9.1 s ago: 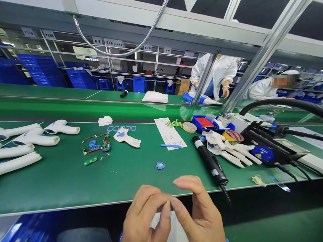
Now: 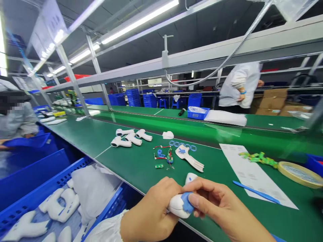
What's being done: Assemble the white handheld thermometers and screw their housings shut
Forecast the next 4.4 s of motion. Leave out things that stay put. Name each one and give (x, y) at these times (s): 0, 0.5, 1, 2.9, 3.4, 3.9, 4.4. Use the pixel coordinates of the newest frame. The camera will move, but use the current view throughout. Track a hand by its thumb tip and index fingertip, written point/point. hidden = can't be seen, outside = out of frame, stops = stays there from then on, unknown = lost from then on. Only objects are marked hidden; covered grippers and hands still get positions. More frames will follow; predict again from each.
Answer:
white handheld thermometer: (178, 205) (216, 225) outside hidden (276, 227) stops
blue battery cap: (188, 202) outside outside hidden outside stops

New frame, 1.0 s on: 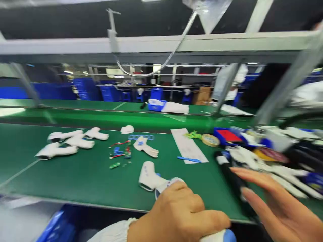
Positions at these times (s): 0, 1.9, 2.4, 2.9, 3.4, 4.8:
black electric screwdriver: (233, 178) (233, 121) (244, 122) (262, 138) (265, 138) (225, 147)
white handheld thermometer: (189, 212) hidden (194, 183) (194, 183) (194, 183) (183, 172)
blue battery cap: (229, 236) hidden (212, 197) (212, 197) (212, 197) (212, 191)

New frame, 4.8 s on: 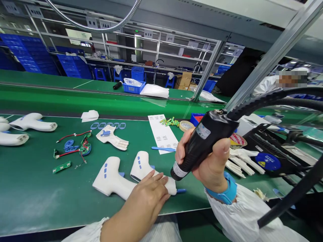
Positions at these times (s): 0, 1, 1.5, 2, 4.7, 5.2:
black electric screwdriver: (203, 143) (304, 185) (202, 172) hidden (202, 169) (202, 169)
white handheld thermometer: (149, 173) (185, 179) (159, 161) (96, 168) (134, 106) (39, 106)
blue battery cap: (181, 191) (212, 192) (172, 148) (35, 127) (137, 102) hidden
left hand: (167, 194)/(171, 193) (195, 146)/(195, 136) (167, 156)/(174, 152) (78, 126)/(85, 120) (138, 109)/(142, 107) (148, 152)/(152, 138)
right hand: (231, 141)/(185, 141) (298, 184)/(277, 169) (203, 158)/(188, 157) unknown

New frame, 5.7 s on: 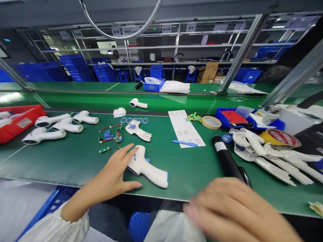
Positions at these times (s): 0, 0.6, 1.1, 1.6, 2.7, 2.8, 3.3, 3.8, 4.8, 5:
black electric screwdriver: (228, 161) (228, 161) (228, 161) (228, 161) (263, 147) (270, 144) (220, 139) (196, 137) outside (274, 189)
white handheld thermometer: (146, 168) (145, 164) (146, 167) (154, 164) (155, 173) (152, 170) (152, 167) stops
blue battery cap: (168, 177) hidden hidden hidden (175, 184) (175, 183) (176, 185) (176, 186) (173, 183) (172, 191)
left hand: (139, 178)/(139, 147) (135, 171)/(126, 146) (139, 170)/(132, 144) (135, 172)/(137, 139) (156, 164)/(155, 149) (165, 183)/(167, 164) (173, 195)/(173, 173) (174, 196)/(173, 173) (174, 179)/(175, 179) (177, 193)/(177, 176)
right hand: (198, 217)/(182, 195) (172, 168)/(164, 170) (176, 178)/(168, 169) (185, 175)/(176, 165) unknown

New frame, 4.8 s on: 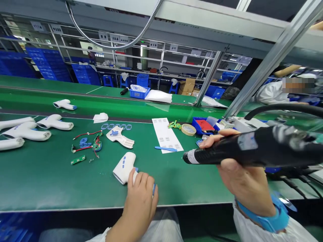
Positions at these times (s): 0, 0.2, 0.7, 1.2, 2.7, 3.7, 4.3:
black electric screwdriver: (245, 149) (226, 181) (215, 175) (217, 165) (182, 159) (182, 159) hidden
white handheld thermometer: (131, 173) (132, 173) (160, 130) hidden (115, 175) (114, 173) (74, 188)
blue battery cap: (154, 190) (156, 198) (172, 130) hidden (138, 184) (133, 179) (129, 178)
blue plastic pry tool: (166, 149) (166, 149) (166, 149) (166, 149) (148, 177) (144, 172) hidden
left hand: (155, 186)/(156, 185) (158, 199)/(158, 182) (162, 135)/(161, 133) unknown
right hand: (225, 158)/(219, 135) (210, 181)/(209, 169) (224, 176)/(205, 170) (222, 173)/(210, 165) (147, 176)/(147, 179) (146, 168)/(146, 172) (121, 147)/(124, 136)

